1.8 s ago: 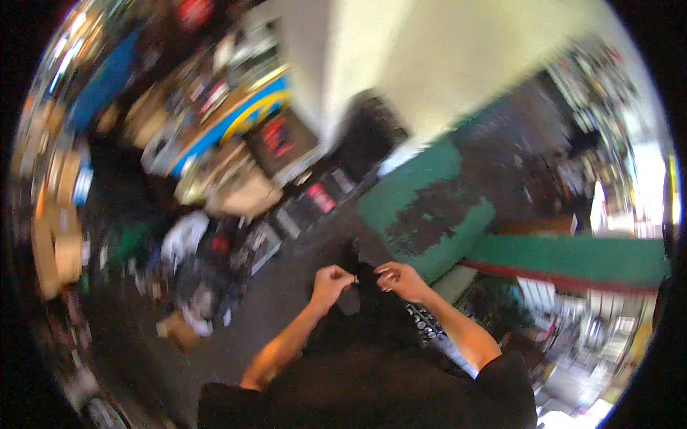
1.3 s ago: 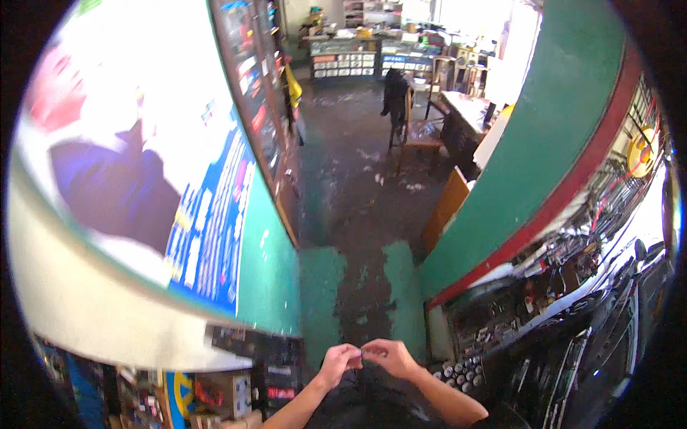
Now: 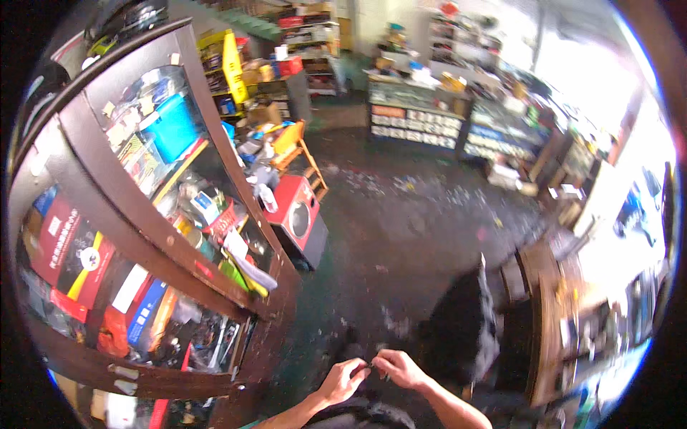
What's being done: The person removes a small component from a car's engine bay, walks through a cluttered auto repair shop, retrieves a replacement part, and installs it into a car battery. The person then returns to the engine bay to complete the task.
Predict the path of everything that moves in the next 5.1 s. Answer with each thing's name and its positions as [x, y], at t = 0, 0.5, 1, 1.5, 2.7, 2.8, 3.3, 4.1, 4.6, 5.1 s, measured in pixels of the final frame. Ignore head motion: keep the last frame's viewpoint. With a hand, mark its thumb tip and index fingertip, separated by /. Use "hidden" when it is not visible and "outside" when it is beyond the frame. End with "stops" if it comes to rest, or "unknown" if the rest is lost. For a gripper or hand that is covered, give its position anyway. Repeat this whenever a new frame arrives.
small halogen bulb: [371, 365] [388, 167] [450, 119] [545, 143] [632, 322] hidden hidden hidden hidden hidden
left hand: [366, 370]/[365, 370] [387, 168]/[386, 167] [431, 130]/[430, 132] [494, 158]/[492, 158] [519, 252]/[518, 252] [520, 259]/[519, 259] [516, 260]/[515, 259] [469, 276]/[471, 273] [369, 222]/[372, 224] [314, 127]/[312, 130]
right hand: [376, 361]/[377, 369] [394, 165]/[393, 169] [449, 120]/[451, 121] [540, 141]/[545, 144] [633, 320]/[632, 325] [638, 333]/[636, 339] [607, 332]/[605, 332] [431, 182]/[432, 187] [430, 176]/[431, 181] [370, 138]/[369, 141]

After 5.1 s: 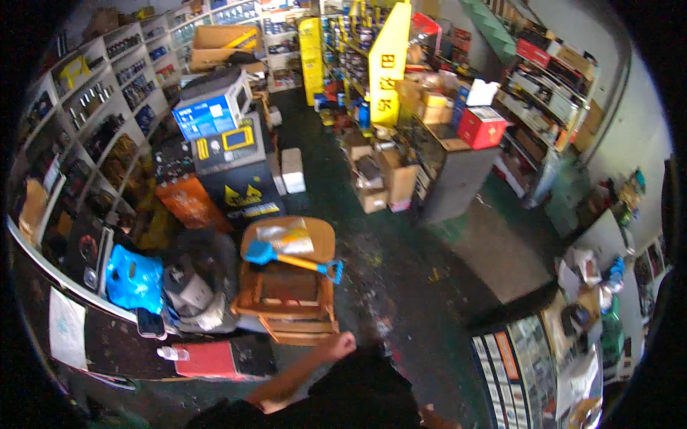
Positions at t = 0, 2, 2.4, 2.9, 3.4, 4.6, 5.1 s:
left hand: [355, 345]/[351, 343] [294, 85]/[294, 87] [275, 77]/[276, 79] [277, 57]/[278, 58] [298, 25]/[299, 24] stops
right hand: [426, 402]/[420, 403] [310, 67]/[309, 70] [289, 52]/[289, 54] [287, 47]/[288, 48] [287, 35]/[288, 36] [304, 26]/[305, 25] [305, 27]/[307, 26]

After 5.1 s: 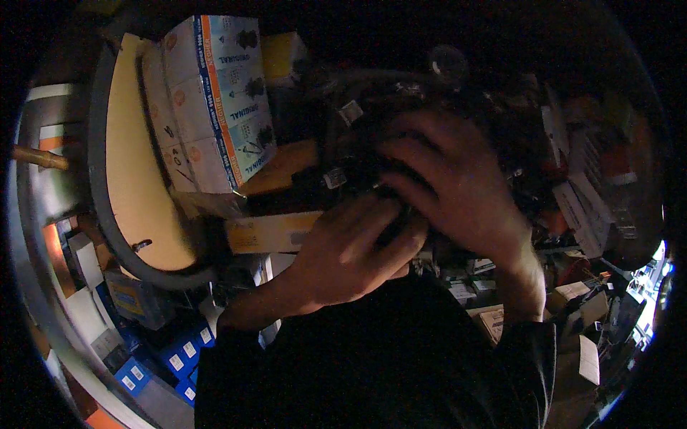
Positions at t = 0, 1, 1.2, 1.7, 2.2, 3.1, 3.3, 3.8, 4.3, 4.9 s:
headlight bulb with black base: hidden [382, 195] [423, 101] [419, 128] [364, 92] hidden hidden hidden hidden hidden
slim halogen bulb with metal flange: hidden hidden hidden hidden hidden hidden hidden [432, 217] [518, 294] [447, 378]
left hand: [399, 261]/[422, 225] [378, 231]/[367, 169] [401, 154]/[390, 104] [406, 168]/[404, 123] [368, 141]/[361, 102] [386, 159]/[402, 128] [380, 157]/[397, 126] [378, 226]/[391, 204] [477, 305]/[505, 318] [440, 390]/[450, 403]
right hand: [406, 180]/[393, 146] [429, 196]/[415, 154] [423, 166]/[412, 123] [427, 222]/[400, 201] [409, 169]/[387, 131] [437, 221]/[429, 214] [424, 211]/[422, 205] [453, 215]/[451, 207] [523, 283]/[543, 286] [443, 372]/[470, 364]

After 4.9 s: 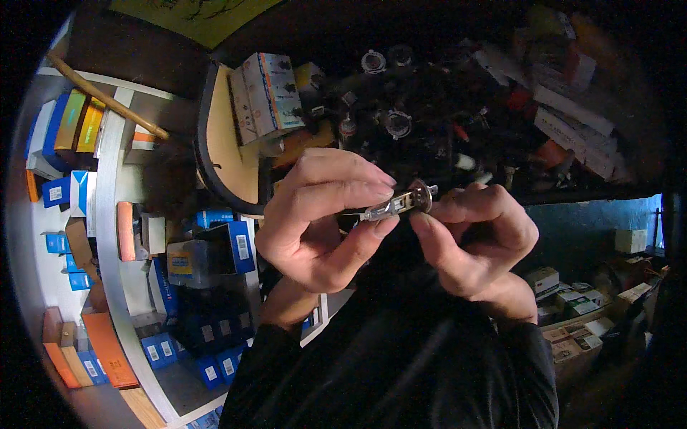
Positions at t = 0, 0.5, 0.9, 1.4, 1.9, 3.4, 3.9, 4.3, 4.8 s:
slim halogen bulb with metal flange: [399, 203] [466, 221] [593, 258] [661, 251] hidden hidden hidden hidden hidden
left hand: [395, 215]/[381, 186] [462, 235]/[465, 195] [597, 250]/[596, 247] [661, 249]/[660, 252] unknown
right hand: [413, 227]/[436, 213] [464, 247]/[488, 242] [580, 273]/[577, 274] [633, 306]/[630, 303] [644, 261]/[641, 265] unknown

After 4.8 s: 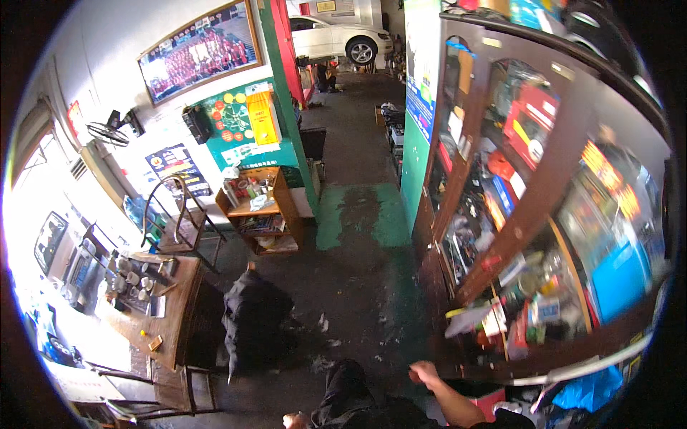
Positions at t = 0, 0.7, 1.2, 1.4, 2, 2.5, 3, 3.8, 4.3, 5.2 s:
thin test wire with black holder: hidden hidden hidden hidden hidden hidden [406, 147] [399, 135] [398, 135] [396, 131]
left hand: [310, 399]/[308, 405] [321, 186]/[320, 188] [320, 183]/[318, 184] [317, 175]/[314, 177] [367, 114]/[365, 115] [395, 128]/[394, 127] [400, 133]/[401, 132] [400, 132]/[400, 131] [399, 132]/[400, 131] [390, 130]/[391, 129]
right hand: [413, 369]/[412, 372] [409, 272]/[408, 273] [385, 141]/[384, 143] [383, 123]/[382, 125] [391, 156]/[390, 156] [400, 141]/[398, 142] [409, 147]/[407, 148] [399, 135]/[399, 136] stops

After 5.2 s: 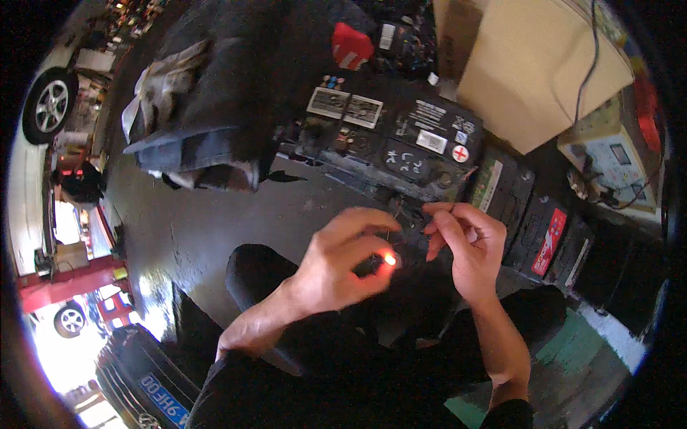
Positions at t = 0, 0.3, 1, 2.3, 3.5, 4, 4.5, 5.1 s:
slim halogen bulb with metal flange: [388, 260] [307, 193] hidden hidden hidden hidden hidden hidden
thin test wire with black holder: [422, 214] [331, 135] hidden hidden hidden hidden hidden hidden
left hand: [384, 260]/[383, 249] [310, 198]/[307, 195] [345, 190]/[344, 182] unknown
right hand: [438, 211]/[429, 207] [334, 142]/[334, 135] [325, 135]/[333, 128] [569, 357]/[540, 347] unknown

